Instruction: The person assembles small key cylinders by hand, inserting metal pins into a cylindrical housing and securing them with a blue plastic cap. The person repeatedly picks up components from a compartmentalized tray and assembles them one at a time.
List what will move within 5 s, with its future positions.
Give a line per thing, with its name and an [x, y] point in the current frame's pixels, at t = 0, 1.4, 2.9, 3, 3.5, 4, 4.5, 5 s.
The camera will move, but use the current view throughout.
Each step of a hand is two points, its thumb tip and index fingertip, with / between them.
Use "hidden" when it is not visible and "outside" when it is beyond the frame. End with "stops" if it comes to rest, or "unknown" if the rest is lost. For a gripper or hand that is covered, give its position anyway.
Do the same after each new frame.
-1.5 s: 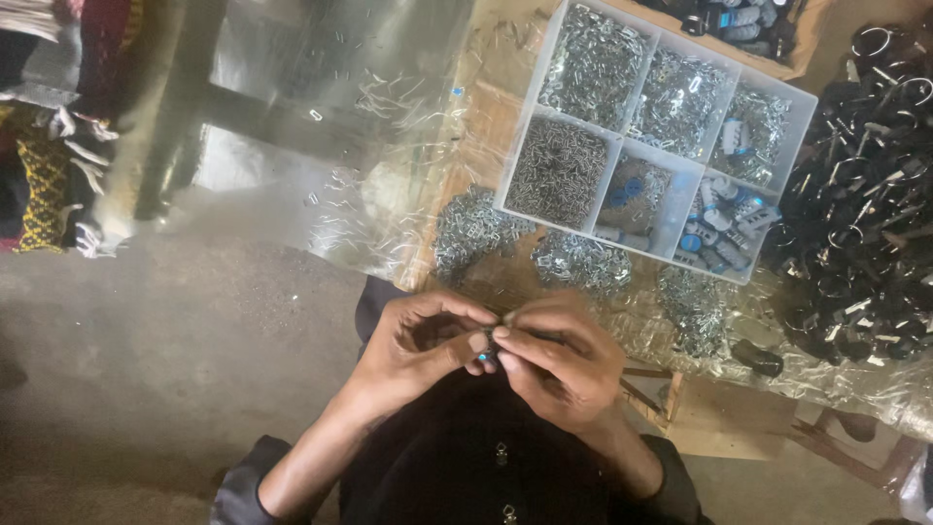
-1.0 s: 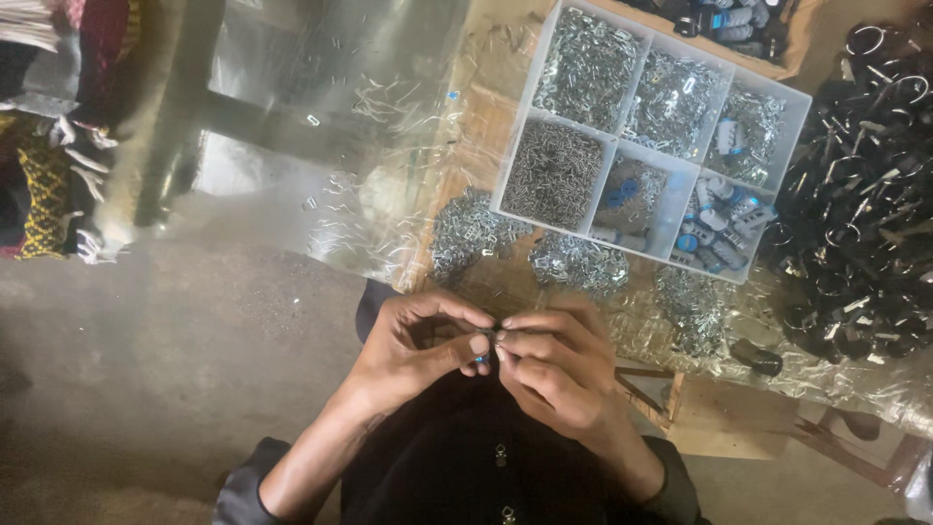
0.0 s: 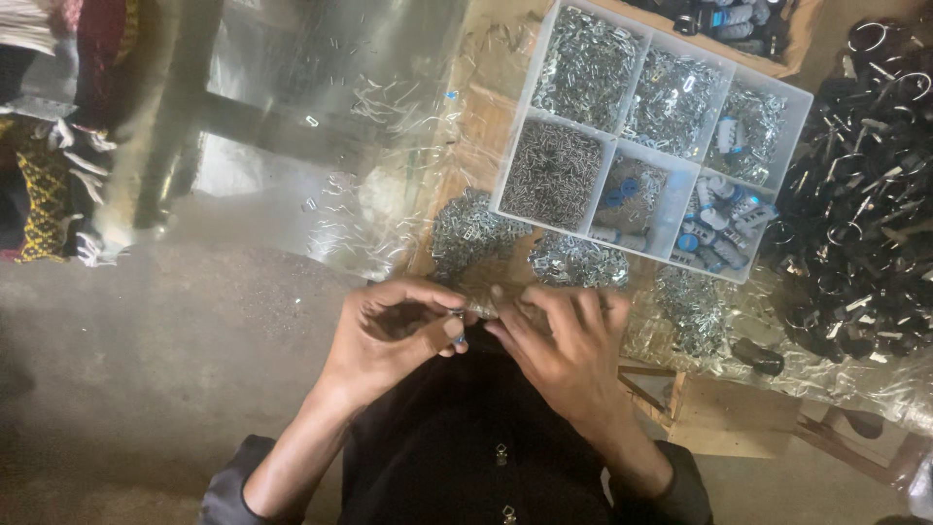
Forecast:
grey lock cylinder with blue cap: [458, 330] [497, 120] hidden hidden hidden hidden hidden hidden
black-headed key: [758, 357] [890, 257] outside outside outside hidden hidden hidden
left hand: [454, 328]/[457, 305] [478, 130]/[511, 66] unknown
right hand: [492, 329]/[505, 305] outside unknown

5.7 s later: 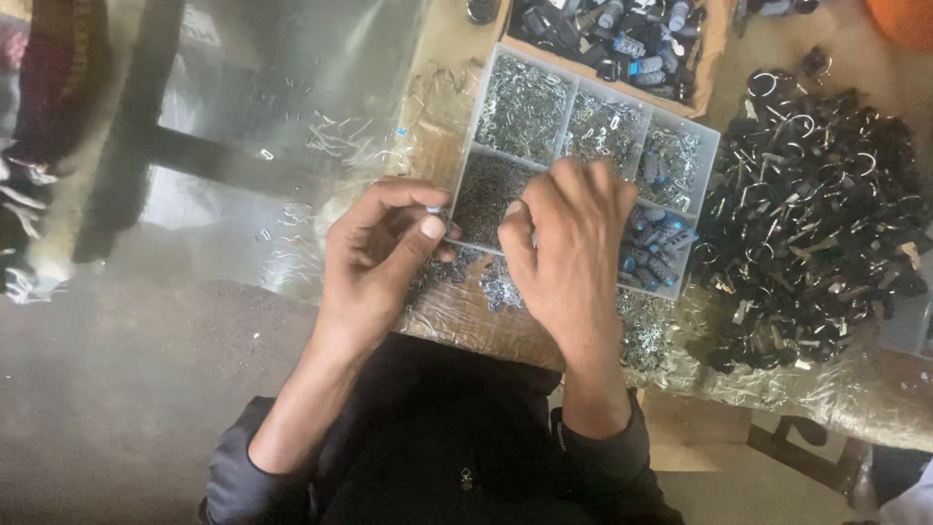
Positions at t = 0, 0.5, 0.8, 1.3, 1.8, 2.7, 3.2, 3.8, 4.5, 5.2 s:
grey lock cylinder with blue cap: [434, 216] [505, 216] [519, 217] [516, 208] [512, 215] [513, 202] [502, 210] [501, 187] [478, 174] [473, 119]
left hand: [438, 225]/[441, 195] [495, 222]/[501, 189] [509, 226]/[521, 189] [508, 221]/[518, 185] [503, 225]/[510, 198] [508, 213]/[515, 175] [490, 210]/[504, 169] [483, 193]/[492, 151] [470, 191]/[474, 154] [460, 127]/[461, 75]
right hand: [519, 209]/[531, 213] [526, 215]/[533, 212] [531, 215]/[539, 215] [521, 214]/[539, 213] [506, 217]/[526, 212] [529, 197]/[539, 194] [523, 209]/[534, 207] [523, 189]/[531, 179] [505, 174]/[537, 167] [539, 84]/[553, 89]

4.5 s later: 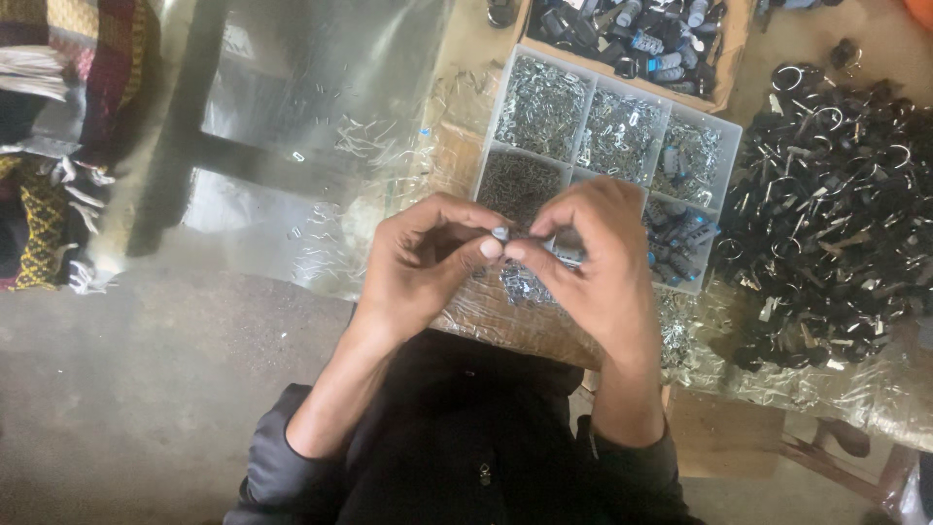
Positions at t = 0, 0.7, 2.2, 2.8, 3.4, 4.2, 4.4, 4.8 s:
grey lock cylinder with blue cap: [500, 236] [496, 204] [472, 194] [428, 269] [398, 230] [448, 285] [449, 294] [447, 298]
left hand: [494, 247]/[497, 224] [488, 210]/[488, 177] [434, 205]/[444, 164] [413, 269]/[417, 232] [375, 229]/[385, 189] [435, 285]/[447, 245] [439, 295]/[450, 250] [431, 295]/[448, 250]
right hand: [518, 234]/[539, 231] [538, 184]/[547, 187] [842, 307]/[820, 311] [806, 336]/[799, 308] [775, 324]/[800, 311] [596, 309]/[642, 259] [591, 317]/[656, 268] [575, 327]/[662, 270]

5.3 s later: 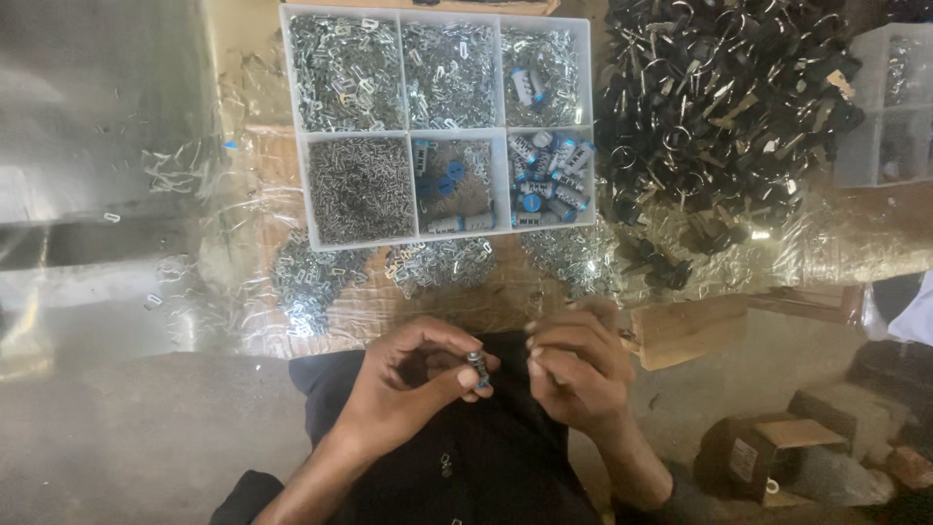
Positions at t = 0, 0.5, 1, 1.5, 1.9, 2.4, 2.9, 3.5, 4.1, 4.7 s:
grey lock cylinder with blue cap: [478, 370] [483, 371] [496, 393] [486, 363] [489, 365] [493, 368] [481, 356] [472, 356] [474, 361] [419, 345]
left hand: [470, 376]/[472, 349] [475, 375]/[481, 352] [492, 400]/[499, 387] [483, 364]/[485, 345] [487, 363]/[492, 342] [491, 373]/[495, 360] [478, 352]/[484, 333] [467, 356]/[471, 333] [471, 360]/[475, 339] [416, 354]/[416, 323]
right hand: [528, 349]/[538, 354] [495, 367]/[507, 360] [498, 393]/[525, 372] [526, 336]/[529, 336] [487, 354]/[514, 365] [527, 324]/[549, 278] [526, 328]/[535, 322] [480, 349]/[518, 361] [478, 359]/[515, 372] [462, 337]/[463, 331]

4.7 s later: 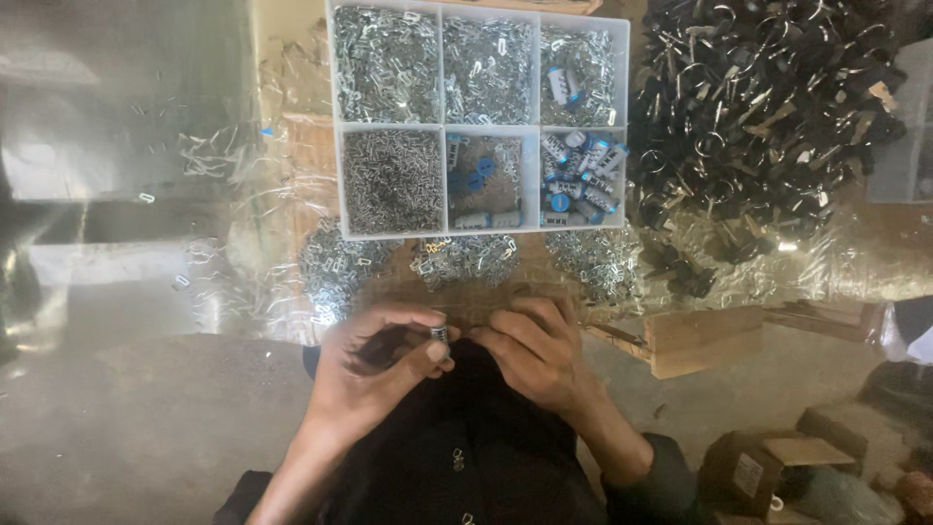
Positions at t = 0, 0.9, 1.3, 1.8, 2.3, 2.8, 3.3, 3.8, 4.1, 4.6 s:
grey lock cylinder with blue cap: [439, 343] [465, 345] [384, 361] [346, 342] [360, 349] [338, 364] [341, 346] [361, 353] [356, 362] [313, 328]
left hand: [435, 351]/[437, 322] [459, 347]/[464, 322] [381, 364]/[380, 335] [339, 347]/[339, 314] [357, 355]/[356, 321] [334, 366]/[336, 339] [337, 353]/[336, 318] [350, 358]/[356, 325] [354, 382]/[358, 342] [310, 343]/[304, 303]
right hand: [479, 337]/[480, 332] [463, 348]/[508, 370] [403, 363]/[408, 280] [383, 335]/[382, 329] [351, 345]/[397, 354] [373, 337]/[377, 257] [377, 348]/[367, 345] [357, 353]/[394, 363] [369, 396]/[388, 396] [651, 264]/[641, 236]

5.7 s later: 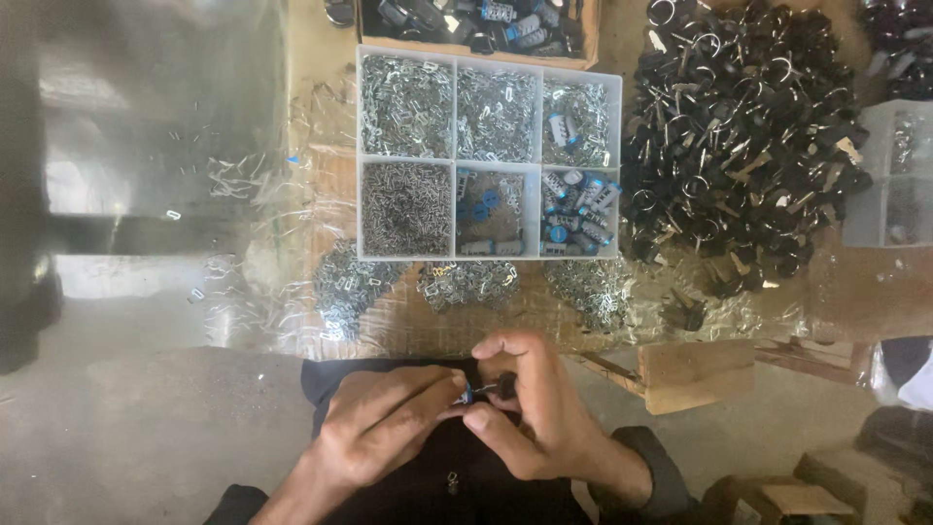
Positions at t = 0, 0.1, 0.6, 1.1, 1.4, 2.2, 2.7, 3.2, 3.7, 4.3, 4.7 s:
grey lock cylinder with blue cap: [459, 395] [455, 397] [475, 361] hidden hidden hidden hidden hidden hidden hidden hidden
black-headed key: [499, 388] [489, 394] [509, 360] hidden hidden hidden hidden hidden hidden hidden hidden
grey lock cylinder with blue cap: hidden hidden hidden hidden hidden [584, 216] [308, 257] [330, 234] [388, 240] [407, 253] [396, 242]
black-headed key: [685, 314] [685, 314] [685, 314] [685, 314] [702, 319] [678, 327] [654, 335] stops
left hand: [449, 401]/[454, 385] [449, 396]/[443, 383] [465, 383]/[448, 347] [441, 335]/[431, 321] [487, 304]/[486, 281] [574, 225]/[577, 199] [348, 249]/[322, 236] [336, 249]/[298, 204] [381, 251]/[377, 213] [398, 261]/[397, 229] [390, 252]/[386, 215]
right hand: [470, 415]/[485, 344] [465, 415]/[479, 354] [532, 397]/[507, 374] [700, 265]/[695, 249] [678, 313]/[686, 300] [613, 262]/[615, 252] [392, 246]/[437, 219] [411, 191]/[433, 194] [404, 232]/[410, 231] [412, 226]/[435, 243] [413, 240]/[415, 239]

